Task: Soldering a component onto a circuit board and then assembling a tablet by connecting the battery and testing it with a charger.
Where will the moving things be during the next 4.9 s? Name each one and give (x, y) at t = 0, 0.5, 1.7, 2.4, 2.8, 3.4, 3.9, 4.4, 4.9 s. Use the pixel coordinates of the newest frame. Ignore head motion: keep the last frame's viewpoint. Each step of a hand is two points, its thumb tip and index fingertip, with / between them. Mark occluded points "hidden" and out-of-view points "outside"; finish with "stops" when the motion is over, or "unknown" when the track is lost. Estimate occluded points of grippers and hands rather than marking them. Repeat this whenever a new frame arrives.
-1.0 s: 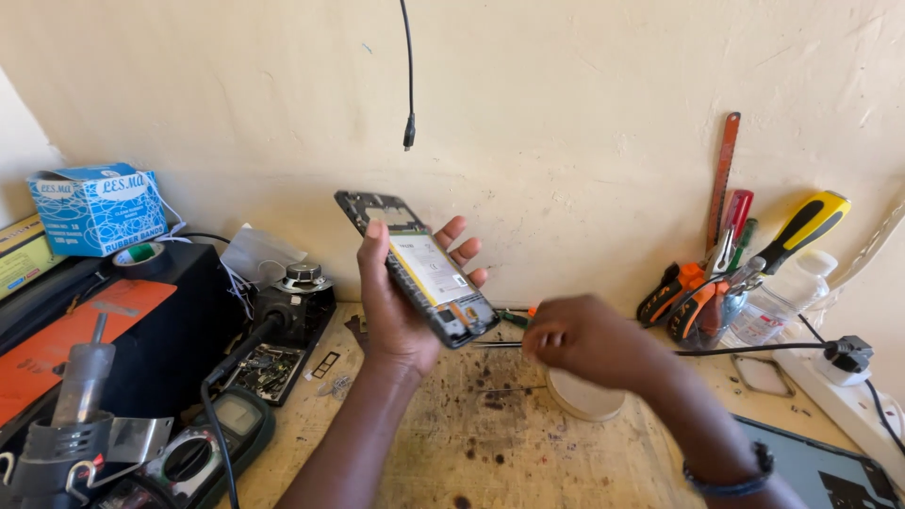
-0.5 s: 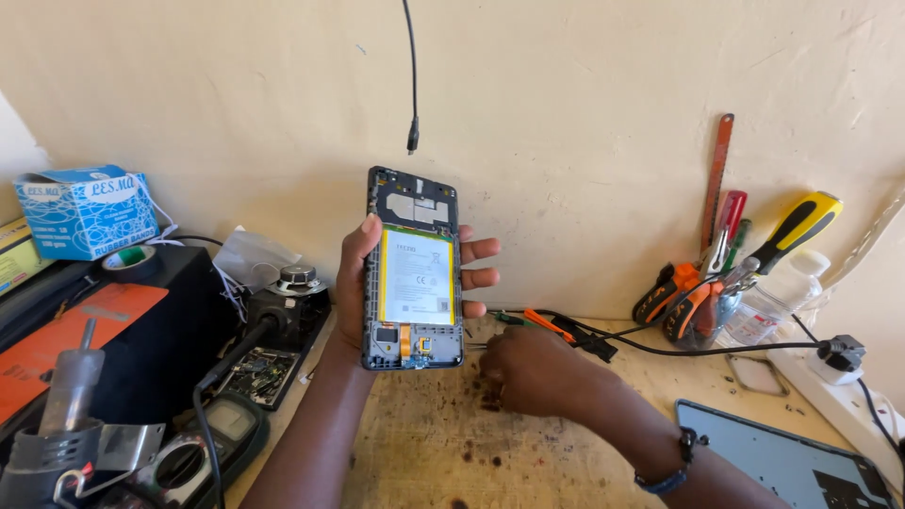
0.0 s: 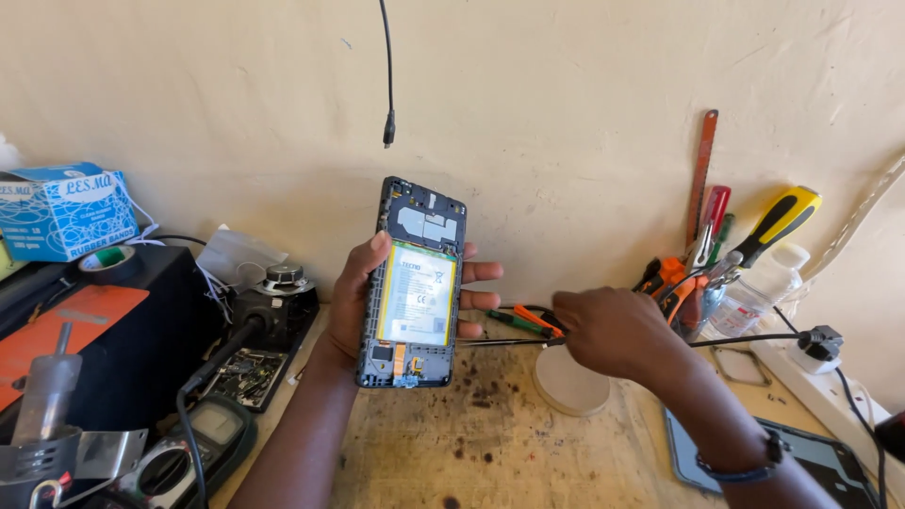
opened smartphone with exposed battery: (414, 286) (428, 302) (426, 294) (413, 283) (415, 282) (412, 282) (413, 283) (426, 287) (438, 293)
round beige plastic lid: (573, 379) (503, 396) (441, 413) stops
left hand: (382, 242)/(474, 252) (414, 254)/(487, 267) (394, 252)/(462, 236) (375, 242)/(442, 225) (378, 241)/(441, 227) (372, 240)/(438, 225) (379, 239)/(440, 229) (402, 246)/(452, 240) (416, 256)/(467, 254)
right hand: (583, 333)/(582, 331) (564, 354)/(554, 350) (490, 306)/(487, 306) (436, 373)/(442, 367) (442, 368)/(445, 365) (470, 353)/(467, 344) (458, 362)/(455, 352) (439, 363)/(439, 361) (442, 364)/(452, 383)

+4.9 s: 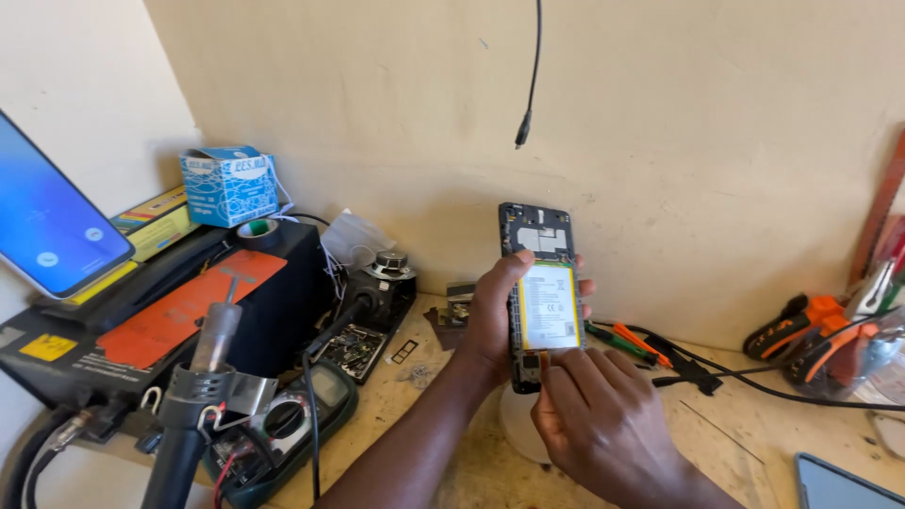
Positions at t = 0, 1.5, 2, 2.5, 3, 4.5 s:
opened smartphone with exposed battery: (543, 297) (551, 305) (549, 305) (552, 306) (539, 296) (525, 286)
left hand: (527, 257)/(577, 261) (536, 262)/(590, 271) (534, 263)/(590, 271) (537, 264)/(593, 274) (518, 251)/(577, 256) (500, 242)/(557, 237)
right hand: (546, 369)/(554, 391) (538, 392)/(549, 404) (536, 386)/(548, 404) (539, 387)/(549, 405) (565, 361)/(557, 360) (535, 370)/(545, 362)

